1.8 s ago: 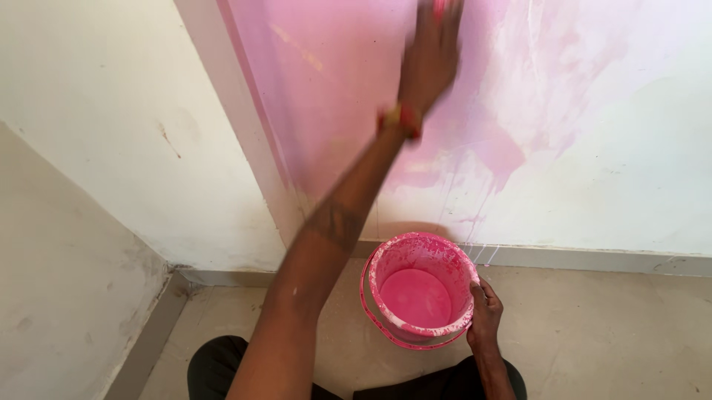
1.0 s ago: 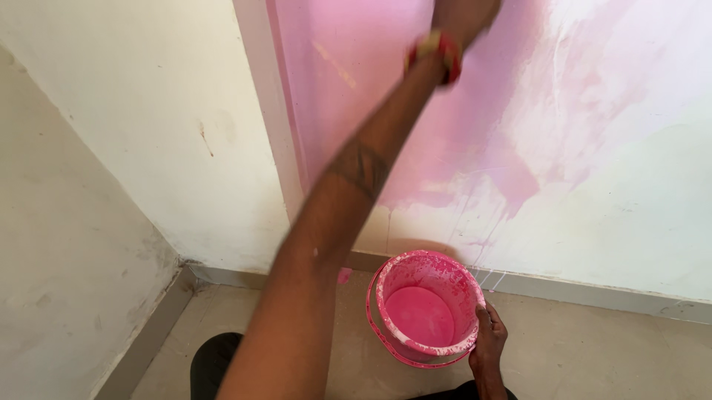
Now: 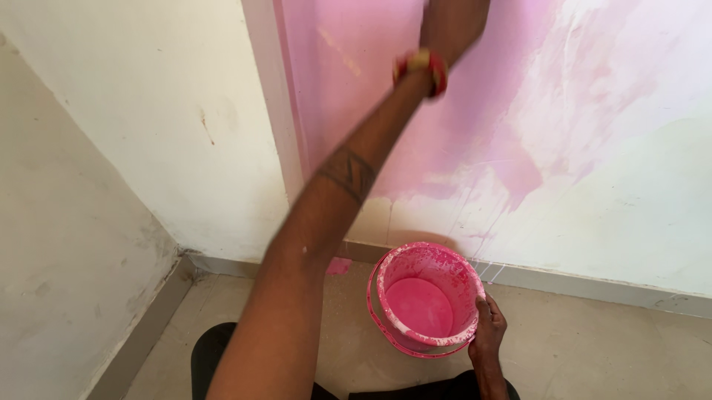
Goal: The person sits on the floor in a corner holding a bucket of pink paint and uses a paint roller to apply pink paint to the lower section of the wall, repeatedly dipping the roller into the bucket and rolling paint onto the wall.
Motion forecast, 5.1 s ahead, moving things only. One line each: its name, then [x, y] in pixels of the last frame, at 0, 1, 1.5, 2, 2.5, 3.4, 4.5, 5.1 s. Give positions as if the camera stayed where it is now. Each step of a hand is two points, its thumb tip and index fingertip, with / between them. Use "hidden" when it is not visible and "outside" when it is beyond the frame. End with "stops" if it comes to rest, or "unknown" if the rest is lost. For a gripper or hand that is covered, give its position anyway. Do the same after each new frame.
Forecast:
small paint roller with red handle: hidden hidden [389, 94] [386, 93] [383, 91] [390, 104] outside [410, 130]

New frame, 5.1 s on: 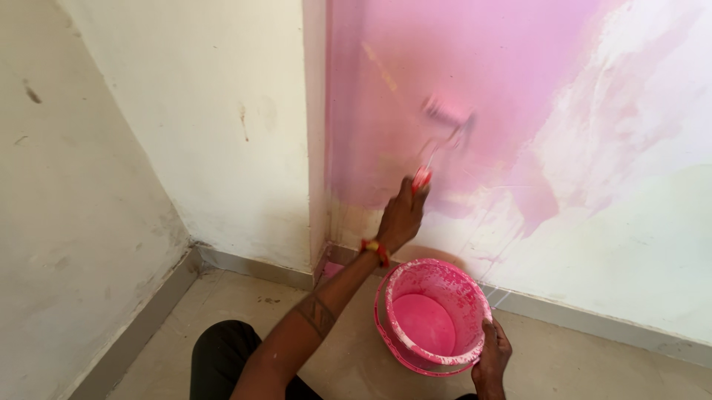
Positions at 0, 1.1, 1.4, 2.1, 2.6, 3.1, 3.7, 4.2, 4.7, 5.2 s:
small paint roller with red handle: [434, 148] [444, 9] [422, 36] [381, 87] [354, 189] [376, 55] [346, 218] [406, 296] hidden hidden
left hand: [429, 181]/[420, 182] [445, 37]/[433, 37] [437, 12]/[426, 14] [375, 132]/[370, 130] [353, 223]/[350, 223] [375, 113]/[370, 118] [342, 246]/[343, 255] [384, 306]/[363, 304] [412, 306]/[413, 302] [410, 306]/[411, 308]

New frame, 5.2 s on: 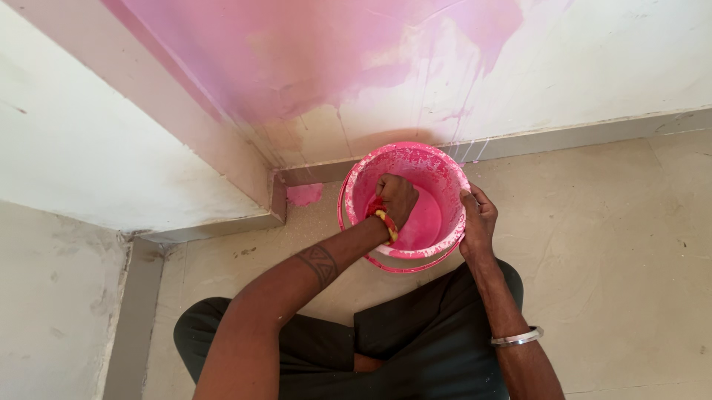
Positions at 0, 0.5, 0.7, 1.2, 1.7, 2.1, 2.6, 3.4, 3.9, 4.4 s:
small paint roller with red handle: hidden hidden hidden hidden hidden hidden hidden [407, 203] [405, 187] [385, 184]
left hand: [388, 198]/[388, 200] [405, 220]/[402, 222] [387, 202]/[387, 202] [376, 200]/[377, 201] [395, 219]/[394, 211] [394, 198]/[388, 190] [376, 208]/[375, 203] [393, 215]/[375, 207] [383, 209]/[364, 193] [362, 212]/[340, 193]

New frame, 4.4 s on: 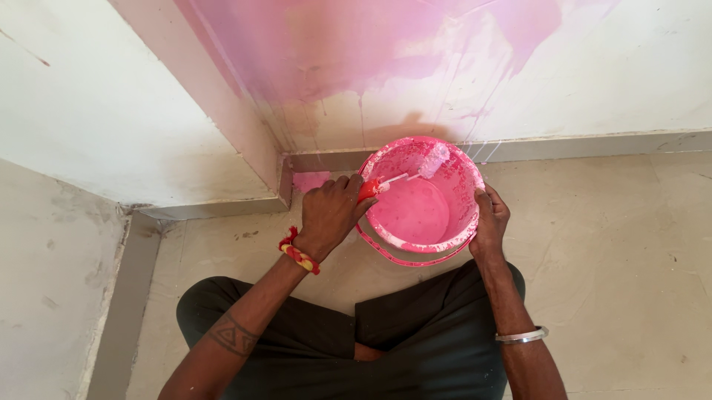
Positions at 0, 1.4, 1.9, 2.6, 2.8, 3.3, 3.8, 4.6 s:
small paint roller with red handle: [400, 177] [389, 187] [386, 180] [316, 50] outside outside [269, 10] outside
left hand: [375, 203]/[355, 182] [370, 216]/[347, 206] [366, 212]/[351, 212] [324, 114]/[329, 121] [294, 5]/[299, 22] outside [286, 69]/[306, 90] outside

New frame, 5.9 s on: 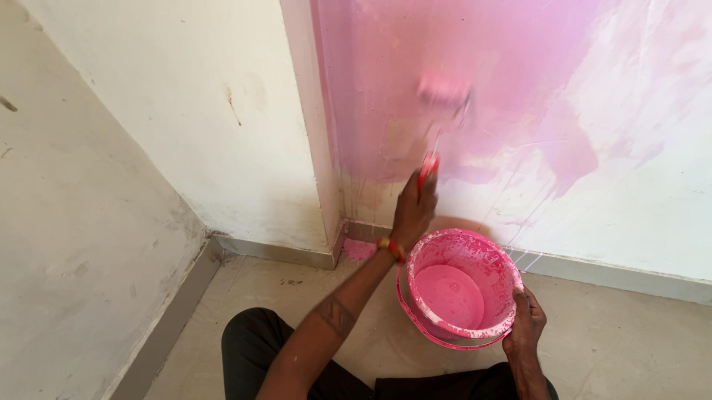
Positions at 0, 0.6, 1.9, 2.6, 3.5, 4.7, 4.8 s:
small paint roller with red handle: [437, 136] [472, 90] [403, 150] [375, 191] [364, 194] [359, 127] [361, 102]
pink paint bucket: [461, 287] [459, 288] [467, 288] [476, 293] stops
left hand: [433, 178]/[436, 185] [464, 142]/[465, 143] [394, 185]/[398, 188] [367, 224]/[372, 231] [362, 220]/[372, 235] [356, 164]/[370, 169] [360, 142]/[372, 159]
right hand: [518, 287]/[512, 278] [519, 290]/[512, 280] [524, 292]/[518, 281] [533, 296]/[526, 285] stops

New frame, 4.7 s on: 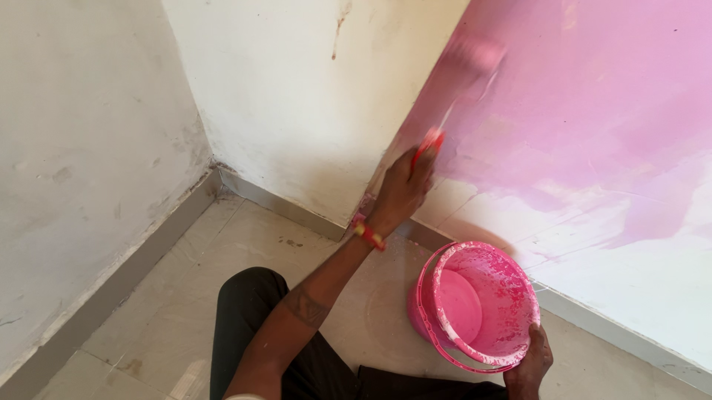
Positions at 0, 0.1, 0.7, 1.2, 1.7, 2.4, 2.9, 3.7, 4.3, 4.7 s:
small paint roller with red handle: [451, 108] [469, 80] [425, 145] [407, 169] [389, 200] [396, 185] [377, 223] [383, 224] [394, 233] [428, 200]
pink paint bucket: [476, 306] [478, 306] [475, 305] [478, 305] [488, 309] stops
left hand: [432, 150]/[441, 160] [450, 128]/[449, 150] [410, 183]/[412, 204] [397, 200]/[396, 217] [381, 224]/[381, 242] [384, 216]/[384, 222] [371, 246]/[371, 266] [376, 246]/[372, 256] [389, 252]/[386, 266] [416, 231]/[412, 232]
right hand: [536, 327]/[526, 314] [537, 326]/[527, 314] [535, 326]/[528, 312] [537, 328]/[530, 316] [543, 348]/[539, 334] stops

